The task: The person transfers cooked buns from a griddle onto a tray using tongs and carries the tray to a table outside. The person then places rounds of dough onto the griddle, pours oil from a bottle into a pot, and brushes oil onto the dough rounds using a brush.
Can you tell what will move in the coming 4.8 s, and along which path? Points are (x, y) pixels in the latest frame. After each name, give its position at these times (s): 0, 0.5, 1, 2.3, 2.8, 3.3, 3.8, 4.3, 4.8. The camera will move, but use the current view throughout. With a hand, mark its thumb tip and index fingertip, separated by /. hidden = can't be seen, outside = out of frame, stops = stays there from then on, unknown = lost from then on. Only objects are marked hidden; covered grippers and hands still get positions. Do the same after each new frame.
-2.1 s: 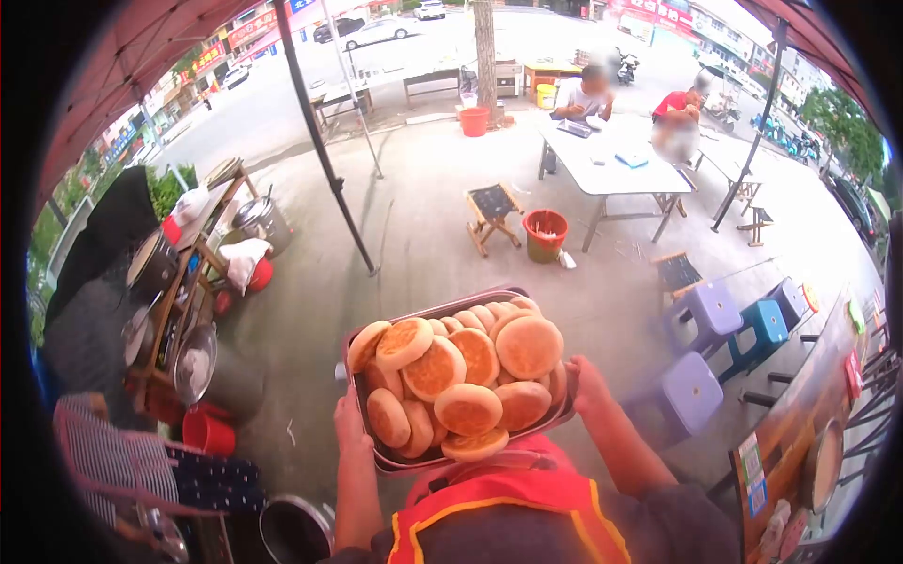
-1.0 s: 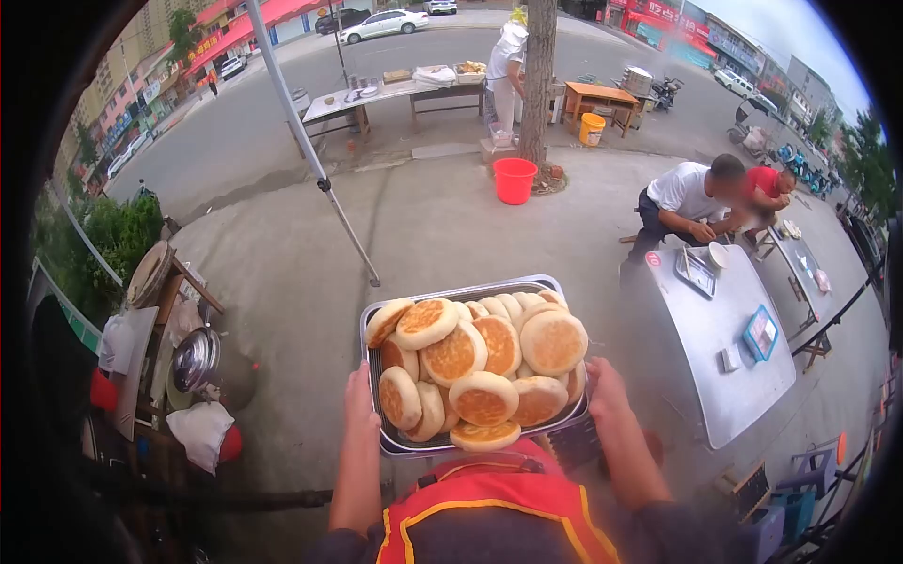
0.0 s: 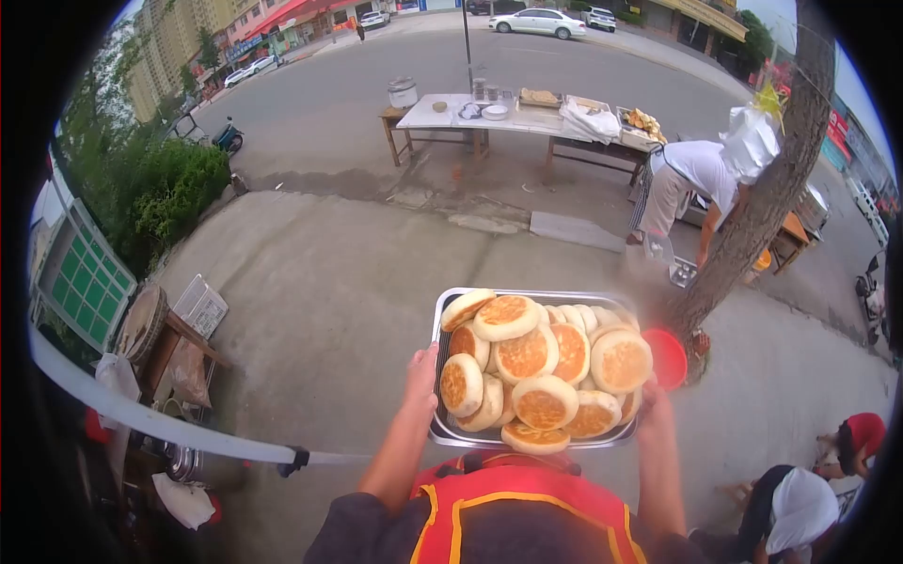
metal tray of cooked buns: (538, 369) (471, 201) (480, 145) (518, 86) (525, 93) (538, 97) stops
left hand: (432, 343)/(436, 351) (409, 201)/(413, 205) (433, 149)/(436, 154) (493, 84)/(494, 87) (503, 88)/(504, 91) (514, 93)/(515, 97) (514, 95)/(514, 99) (515, 95)/(513, 100) (511, 101)/(509, 104)
right hand: (648, 383)/(639, 383) (552, 213)/(549, 217) (531, 149)/(529, 153) (544, 92)/(543, 95) (553, 102)/(551, 104) (564, 102)/(564, 106) stops

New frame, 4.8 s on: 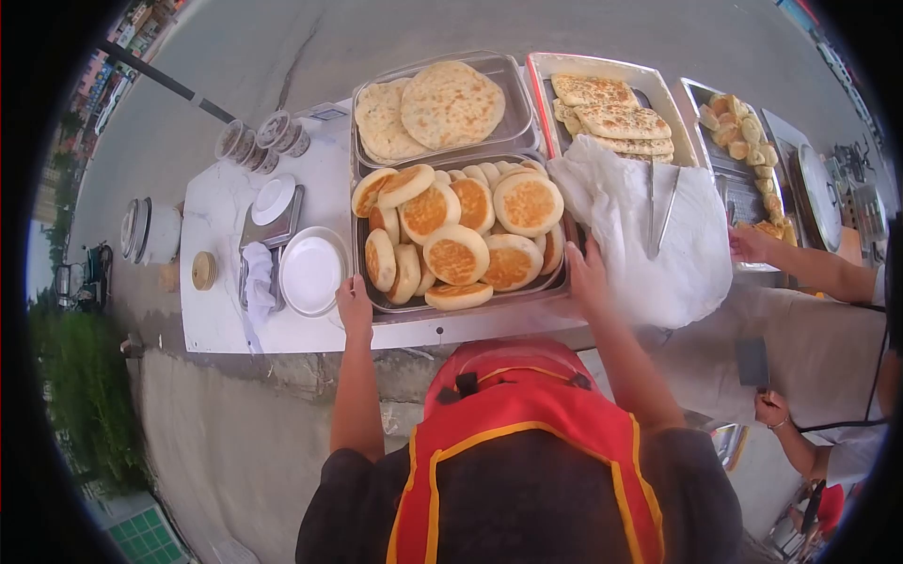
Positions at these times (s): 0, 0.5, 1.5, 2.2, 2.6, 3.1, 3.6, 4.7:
left hand: (357, 277)/(357, 279) (417, 248)/(403, 222) (544, 558)/(550, 547) outside outside outside outside unknown
right hand: (564, 252)/(585, 229) (609, 333)/(621, 309) outside unknown

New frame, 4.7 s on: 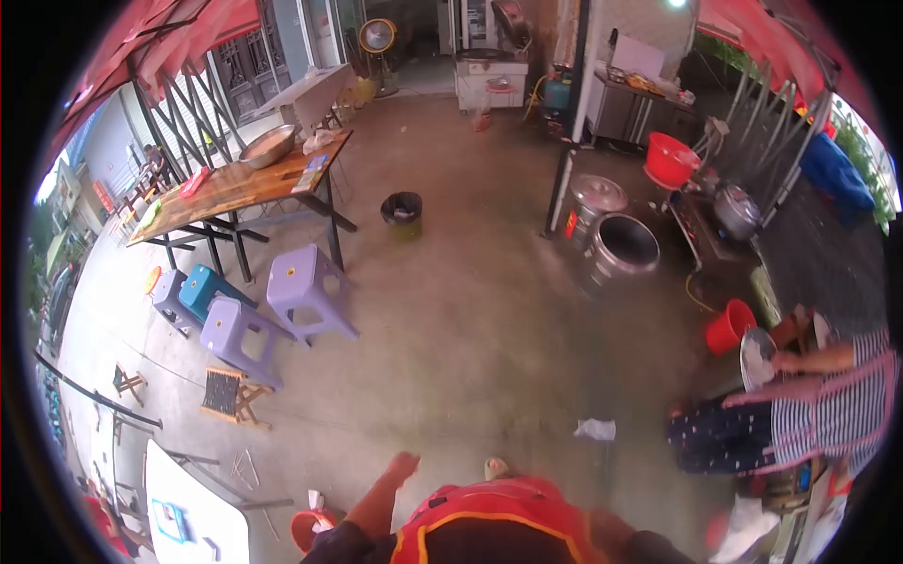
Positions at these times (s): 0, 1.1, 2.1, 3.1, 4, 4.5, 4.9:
left hand: (416, 462)/(412, 465) (411, 197)/(412, 196) (419, 96)/(418, 99) (411, 62)/(411, 64) (416, 46)/(416, 48) (408, 58)/(407, 58) (416, 54)/(415, 55)
right hand: (585, 503)/(587, 505) (533, 183)/(536, 184) (489, 110)/(491, 112) (433, 54)/(434, 56) (433, 41)/(434, 42) (437, 35)/(437, 36) (451, 25)/(453, 27)

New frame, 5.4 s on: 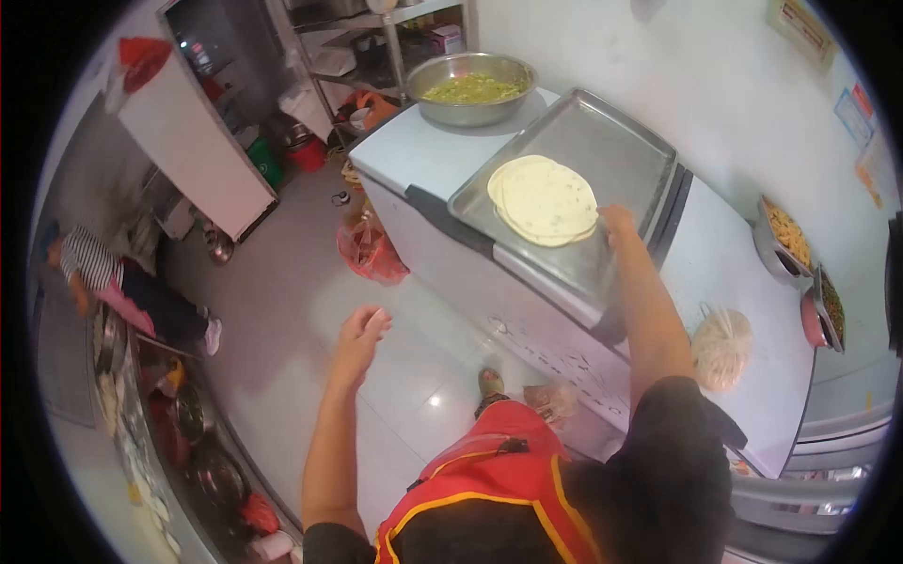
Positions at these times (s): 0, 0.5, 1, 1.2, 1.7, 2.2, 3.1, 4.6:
flat raw dough round: (546, 200) (546, 201) (499, 162) (476, 181) (531, 448) outside hidden (797, 534)
left hand: (384, 313)/(386, 314) (517, 178)/(519, 184) (494, 177)/(507, 185) (491, 178)/(508, 186) (537, 422)/(557, 433) outside unknown
right hand: (597, 208)/(600, 212) (577, 197)/(587, 202) (488, 165)/(495, 154) (427, 189)/(437, 165) (521, 526)/(549, 492) outside unknown

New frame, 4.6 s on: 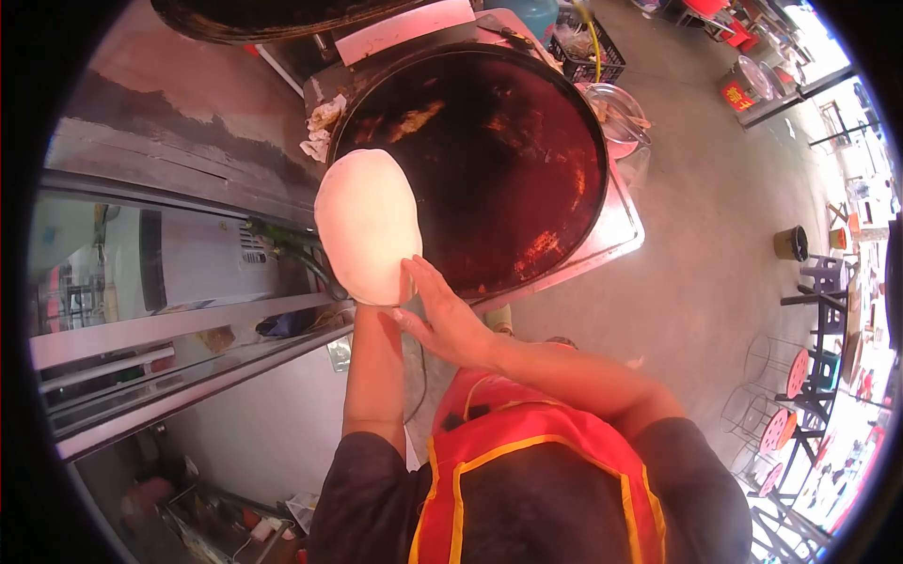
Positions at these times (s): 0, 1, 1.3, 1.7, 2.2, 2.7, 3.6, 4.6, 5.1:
flat raw dough round: (368, 227) (507, 210) (499, 215) (501, 214) (412, 266) (367, 175) (381, 174) stops
left hand: (358, 233)/(364, 220) (537, 221)/(528, 193) (496, 232)/(482, 214) (477, 232)/(474, 221) (392, 269)/(393, 255) (382, 155)/(364, 156) (388, 242)/(390, 241) (395, 199)/(357, 190) (393, 201)/(358, 189)
right hand: (404, 313)/(413, 262) (564, 225)/(561, 208) (528, 185)/(532, 167) (505, 208)/(501, 200) (452, 283)/(430, 244) (411, 192)/(405, 200) (405, 202)/(400, 202) (369, 186)/(352, 162) (381, 177)/(363, 154)

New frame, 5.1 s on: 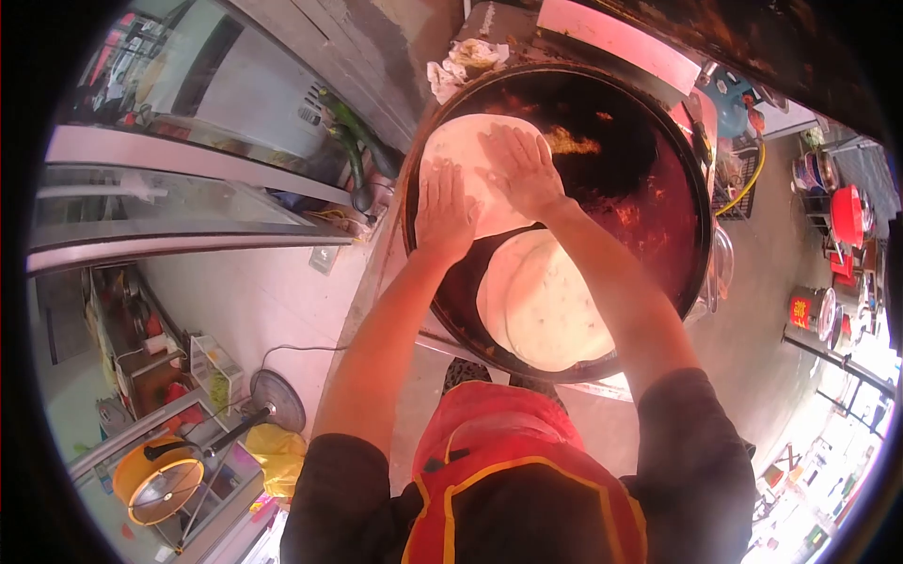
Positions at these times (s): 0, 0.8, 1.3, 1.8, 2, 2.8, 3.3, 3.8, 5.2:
flat raw dough round: (556, 303) (564, 301) (603, 334) (701, 250) (703, 201) (603, 141) stops
left hand: (478, 207)/(454, 169) (541, 276)/(527, 262) (626, 402)/(629, 393) (562, 380)/(564, 364) (535, 366)/(534, 349) (507, 300)/(500, 286) (507, 263)/(497, 254) (520, 274)/(513, 266) (515, 261)/(511, 254)
right hand: (486, 177)/(487, 139) (618, 344)/(632, 321) (610, 333)/(605, 318) (715, 249)/(728, 236) (717, 172)/(720, 162) (599, 166)/(611, 137) (571, 348)/(581, 319) (576, 324)/(582, 303) (534, 253)/(531, 261)

